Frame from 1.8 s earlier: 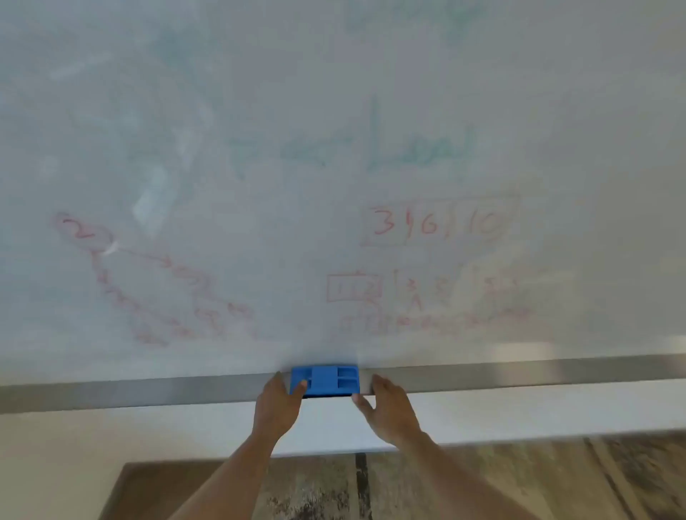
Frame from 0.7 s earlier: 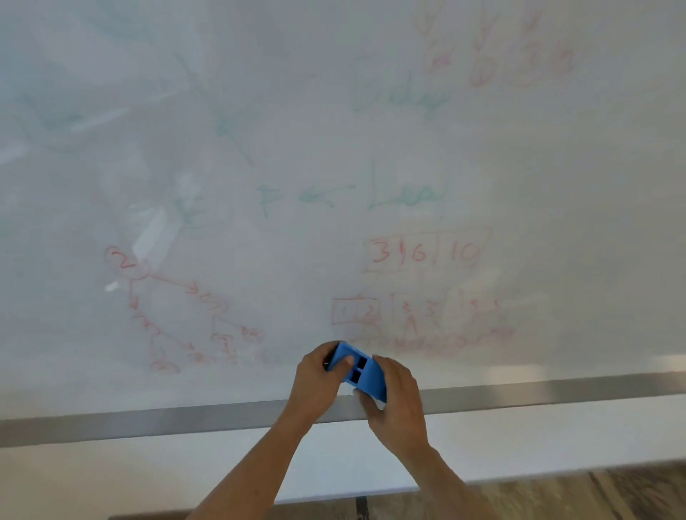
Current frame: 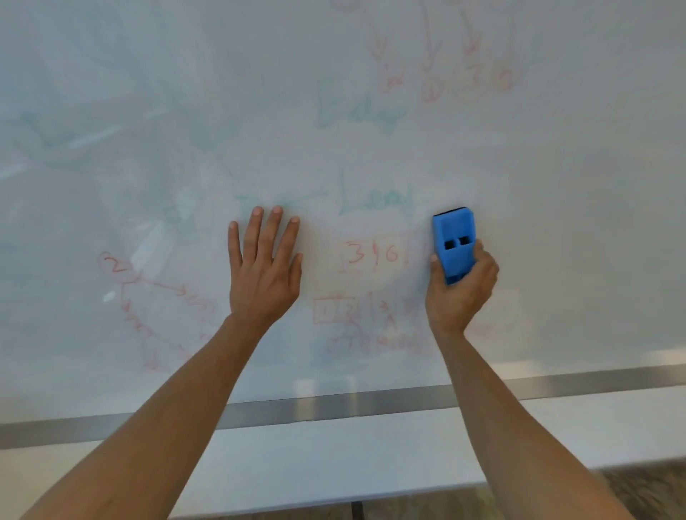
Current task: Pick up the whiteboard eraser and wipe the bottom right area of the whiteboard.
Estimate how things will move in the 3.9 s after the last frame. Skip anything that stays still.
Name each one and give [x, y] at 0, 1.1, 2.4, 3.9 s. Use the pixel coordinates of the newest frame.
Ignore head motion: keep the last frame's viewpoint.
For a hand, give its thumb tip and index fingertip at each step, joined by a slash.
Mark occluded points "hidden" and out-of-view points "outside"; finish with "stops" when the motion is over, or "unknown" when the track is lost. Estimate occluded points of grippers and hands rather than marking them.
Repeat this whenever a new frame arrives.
blue whiteboard eraser: [456, 244] [349, 319] [505, 264] [354, 321]
left hand: [295, 250]/[289, 215] [289, 251]/[288, 220] [310, 259]/[302, 226] [291, 292]/[287, 263]
right hand: [434, 256]/[475, 246] [369, 317]/[340, 309] [490, 278]/[530, 260] [369, 341]/[354, 308]

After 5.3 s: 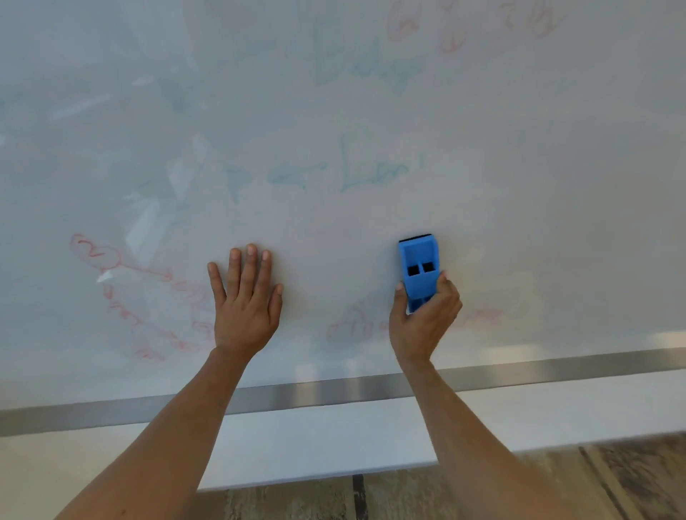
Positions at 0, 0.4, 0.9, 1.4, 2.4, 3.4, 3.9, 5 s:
blue whiteboard eraser: [420, 272] [347, 335] [518, 323] [428, 322] [529, 319] [403, 283] [353, 304] [442, 331]
left hand: [275, 284]/[260, 249] [288, 279]/[278, 246] [319, 273]/[310, 240] [319, 272]/[307, 240] [320, 273]/[309, 240] [319, 274]/[312, 242] [286, 249]/[280, 216] [288, 250]/[283, 219]
right hand: [398, 288]/[435, 272] [347, 355]/[362, 327] [500, 325]/[526, 330] [420, 339]/[450, 321] [511, 320]/[541, 328] [410, 297]/[425, 269] [373, 301]/[351, 287] [419, 332]/[453, 336]

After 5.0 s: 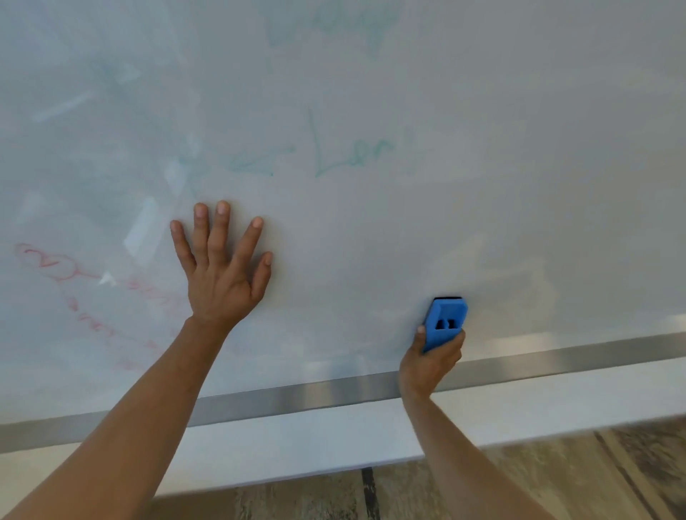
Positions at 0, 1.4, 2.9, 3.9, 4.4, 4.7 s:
blue whiteboard eraser: [444, 325] [459, 319] [372, 318] [345, 341] [487, 220] [331, 278]
left hand: [265, 247]/[254, 212] [327, 239]/[316, 201] [324, 237]/[315, 199] [326, 241]/[319, 204] [276, 249]/[270, 214] [273, 251]/[269, 217]
right hand: [419, 327]/[456, 330] [442, 334]/[488, 318] [404, 324]/[378, 298] [352, 366]/[357, 332] [462, 233]/[524, 222] [351, 283]/[339, 249]

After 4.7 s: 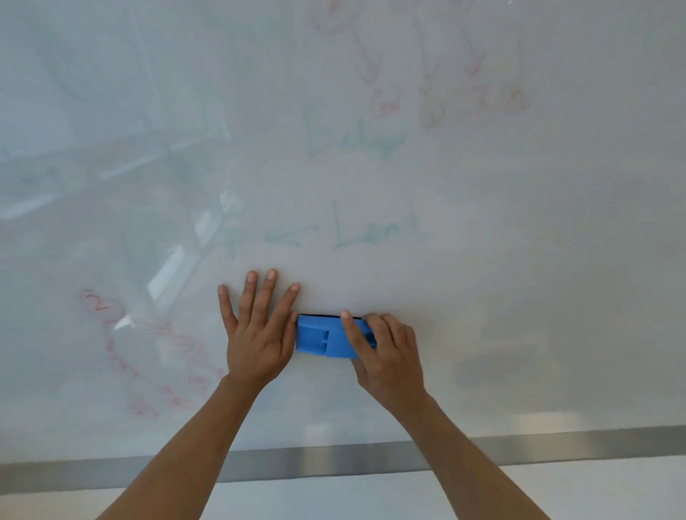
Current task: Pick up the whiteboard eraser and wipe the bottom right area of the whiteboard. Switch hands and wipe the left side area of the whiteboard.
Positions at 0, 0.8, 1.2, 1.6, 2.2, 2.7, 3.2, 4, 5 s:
blue whiteboard eraser: [341, 336] [308, 248] [384, 260] [219, 210] [272, 228] [372, 198] [265, 42] [82, 201] [182, 299]
left hand: [291, 308]/[291, 278] [308, 278]/[329, 239] [365, 274]/[377, 245] [238, 229]/[184, 210] [277, 250]/[243, 218] [369, 224]/[357, 177] [289, 84]/[235, 36] [121, 208]/[58, 205] [188, 323]/[159, 298]
right hand: [359, 342]/[350, 310] [320, 265]/[332, 221] [459, 239]/[498, 208] [381, 217]/[404, 180] [382, 219]/[405, 179] [427, 205]/[470, 176] [441, 203]/[488, 178] [273, 191]/[285, 148] [212, 238]/[204, 195]

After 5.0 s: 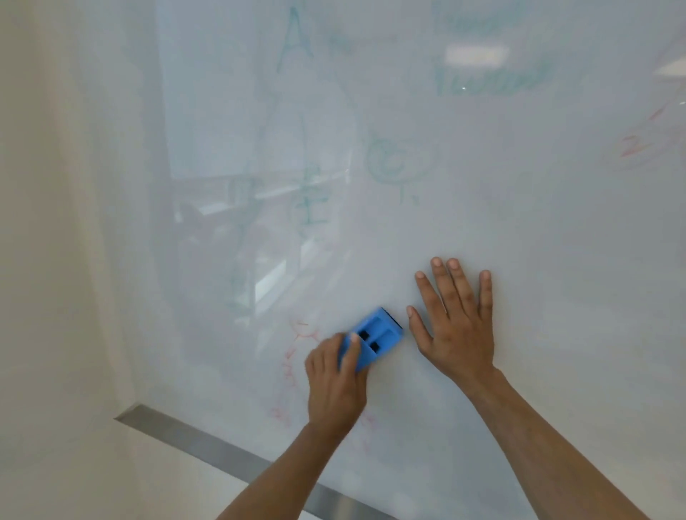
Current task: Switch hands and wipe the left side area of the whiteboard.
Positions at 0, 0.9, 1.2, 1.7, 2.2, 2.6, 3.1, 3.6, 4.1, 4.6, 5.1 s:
blue whiteboard eraser: [368, 341] [363, 393] [268, 358] [323, 398] [285, 420] [346, 420] [307, 405] [340, 402] [379, 441] [348, 456] [360, 412]
left hand: [364, 363]/[354, 335] [345, 420]/[350, 383] [286, 376]/[253, 361] [346, 416]/[308, 394] [297, 419]/[266, 426] [366, 425]/[321, 418] [325, 409]/[284, 406] [359, 419]/[322, 398] [396, 441]/[355, 446] [356, 447]/[328, 464] [375, 407]/[336, 416]
right hand: [417, 300]/[427, 266] [397, 322]/[402, 289] [396, 320]/[401, 289] [398, 323]/[402, 292] [398, 323]/[399, 295] stops

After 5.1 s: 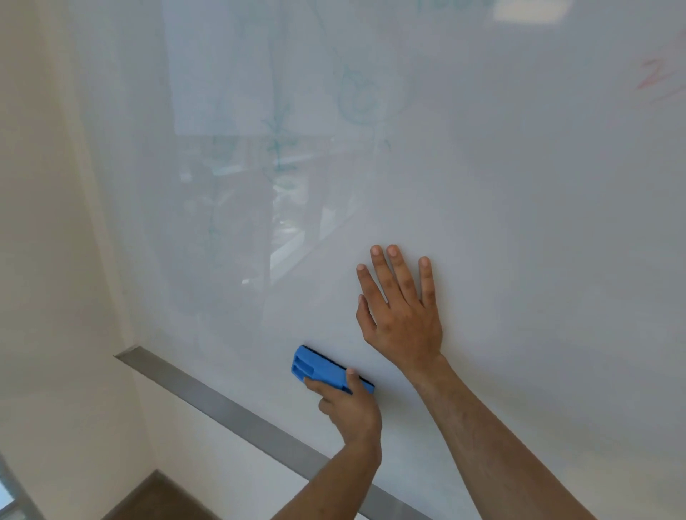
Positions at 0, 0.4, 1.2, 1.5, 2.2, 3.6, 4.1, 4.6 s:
blue whiteboard eraser: [330, 373] [308, 396] [285, 357] [338, 349] [276, 271] [185, 157] [184, 101] [266, 137]
left hand: [345, 370]/[306, 374] [321, 393]/[285, 399] [304, 372]/[267, 350] [358, 371]/[329, 337] [294, 293]/[257, 258] [207, 182]/[163, 145] [205, 132]/[165, 91] [261, 171]/[250, 118]
right hand: [368, 289]/[368, 259] [368, 287]/[367, 257] [372, 290]/[368, 263] [371, 290]/[368, 265] [372, 285]/[369, 263] [307, 230]/[315, 201] [335, 194]/[352, 162] [336, 198]/[353, 162]

